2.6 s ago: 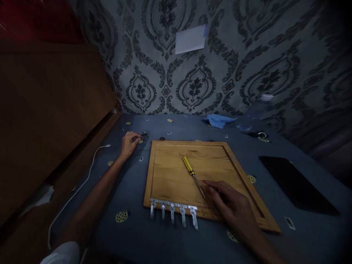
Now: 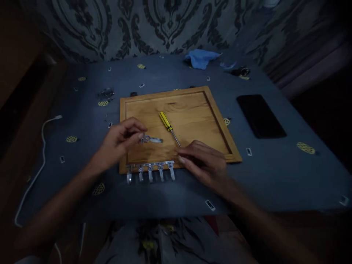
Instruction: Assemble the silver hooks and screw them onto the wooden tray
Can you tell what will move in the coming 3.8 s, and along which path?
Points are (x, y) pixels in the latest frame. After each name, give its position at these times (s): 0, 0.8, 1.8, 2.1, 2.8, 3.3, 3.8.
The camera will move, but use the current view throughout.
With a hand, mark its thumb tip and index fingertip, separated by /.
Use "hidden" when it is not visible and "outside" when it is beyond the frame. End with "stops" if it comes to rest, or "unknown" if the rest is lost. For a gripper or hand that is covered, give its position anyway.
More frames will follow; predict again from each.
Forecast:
silver metal hook: hidden (169, 172) (182, 168) stops
right hand: (179, 156)/(173, 152) (172, 185)/(173, 187) (183, 179)/(181, 183) (183, 179)/(181, 185) (181, 178)/(180, 185) (186, 176)/(181, 181) (189, 177)/(179, 165)

